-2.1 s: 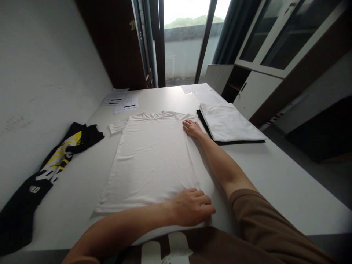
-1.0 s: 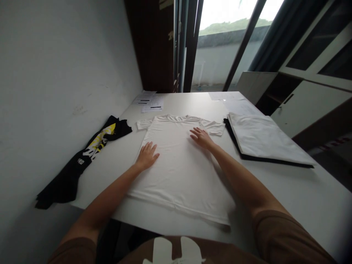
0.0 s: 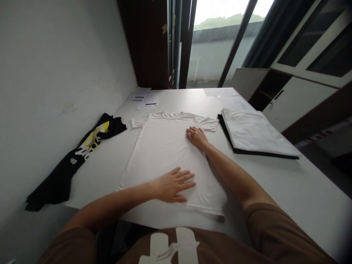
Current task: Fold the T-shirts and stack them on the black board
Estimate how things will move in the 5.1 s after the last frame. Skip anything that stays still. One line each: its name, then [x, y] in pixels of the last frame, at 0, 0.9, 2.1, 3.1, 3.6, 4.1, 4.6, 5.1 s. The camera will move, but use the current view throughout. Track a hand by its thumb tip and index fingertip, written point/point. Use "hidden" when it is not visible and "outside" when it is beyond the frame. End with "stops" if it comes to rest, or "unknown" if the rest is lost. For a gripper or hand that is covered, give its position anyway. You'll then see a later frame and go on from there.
left hand: [187, 202]/[196, 184] [161, 130]/[161, 125] [153, 121]/[150, 118] [153, 120]/[148, 117] [161, 124]/[158, 120] [170, 138]/[170, 131] [168, 149]/[169, 140] [170, 144]/[167, 135]
right hand: [187, 134]/[186, 130] [188, 131]/[189, 126] [198, 125]/[200, 122] [204, 123]/[204, 121] [199, 128]/[199, 124] [197, 130]/[196, 127] [187, 133]/[185, 129] [175, 141]/[177, 131]

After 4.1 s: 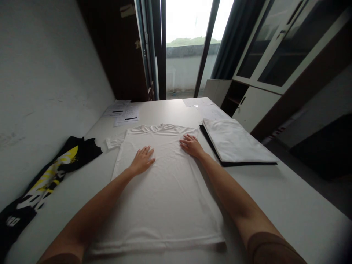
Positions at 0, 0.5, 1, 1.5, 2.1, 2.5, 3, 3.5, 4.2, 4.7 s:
left hand: [154, 159]/[154, 150] [153, 174]/[153, 162] [155, 168]/[151, 156] [141, 164]/[134, 154] [156, 154]/[152, 147] [135, 153]/[129, 147] [153, 153]/[155, 146] [135, 155]/[134, 147] [148, 150]/[149, 143] [140, 146]/[137, 140]
right hand: [182, 146]/[180, 142] [172, 151]/[170, 146] [161, 163]/[161, 150] [162, 158]/[164, 148] [166, 151]/[169, 142] [171, 148]/[176, 140] [160, 154]/[158, 147] [171, 153]/[170, 146] [157, 148]/[159, 141] [167, 144]/[171, 136]

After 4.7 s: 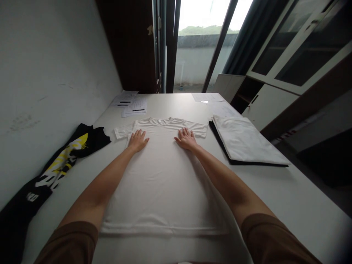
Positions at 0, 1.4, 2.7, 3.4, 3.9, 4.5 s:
left hand: [148, 138]/[145, 132] [149, 144]/[144, 137] [144, 165]/[140, 154] [149, 166]/[146, 155] [134, 179]/[132, 165] [145, 193]/[145, 175]
right hand: [175, 138]/[180, 130] [178, 140]/[182, 131] [175, 162]/[179, 150] [180, 172]/[185, 158] [182, 182]/[184, 166] [185, 195]/[185, 175]

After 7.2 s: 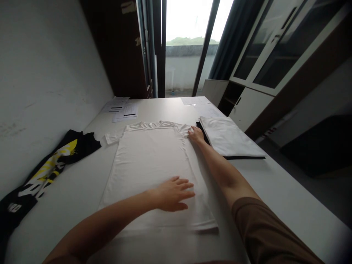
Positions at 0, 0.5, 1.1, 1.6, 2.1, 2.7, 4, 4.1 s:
white T-shirt: [153, 166] [155, 165] [154, 165] [155, 165] [154, 166] [147, 168] [142, 167] [142, 166]
left hand: [188, 209]/[196, 195] [206, 213]/[211, 212] [205, 218]/[212, 217] [206, 223]/[210, 226] [205, 223]/[206, 221] [185, 225]/[183, 223] [166, 226]/[171, 227] [168, 227]/[172, 223]
right hand: [189, 131]/[191, 127] [190, 133]/[186, 130] [186, 132]/[185, 126] [185, 131]/[183, 129] [184, 122]/[182, 120] [158, 115]/[156, 118] [136, 126]/[141, 119] [135, 129]/[139, 122]

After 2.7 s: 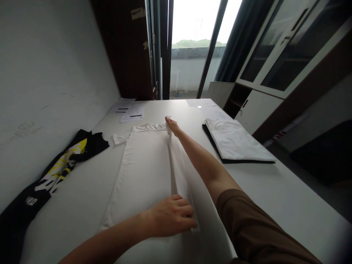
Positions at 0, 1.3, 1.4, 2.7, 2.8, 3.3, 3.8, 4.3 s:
left hand: [193, 228]/[191, 226] [174, 228]/[179, 229] [176, 229]/[179, 225] [184, 236]/[182, 232] [183, 235]/[184, 232] [185, 231]/[186, 217] [185, 231]/[191, 205] [179, 218]/[183, 192]
right hand: [165, 117]/[163, 120] [143, 128]/[148, 121] [142, 130]/[145, 124] [157, 135]/[158, 136] [157, 136]/[158, 137] [158, 137]/[158, 136] [161, 135]/[163, 129] [166, 129]/[168, 125]

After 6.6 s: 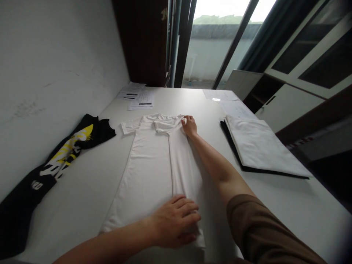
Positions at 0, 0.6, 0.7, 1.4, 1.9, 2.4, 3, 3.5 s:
left hand: [197, 243]/[200, 219] [197, 258]/[205, 223] [193, 246]/[197, 210] [159, 234]/[170, 210] [117, 219]/[119, 198] [121, 217]/[123, 196] stops
right hand: [183, 121]/[183, 118] [176, 132]/[177, 125] [177, 134]/[178, 125] [176, 145]/[176, 135] [158, 137]/[158, 130] [153, 126]/[157, 122] [156, 117]/[157, 118] [166, 120]/[166, 118]

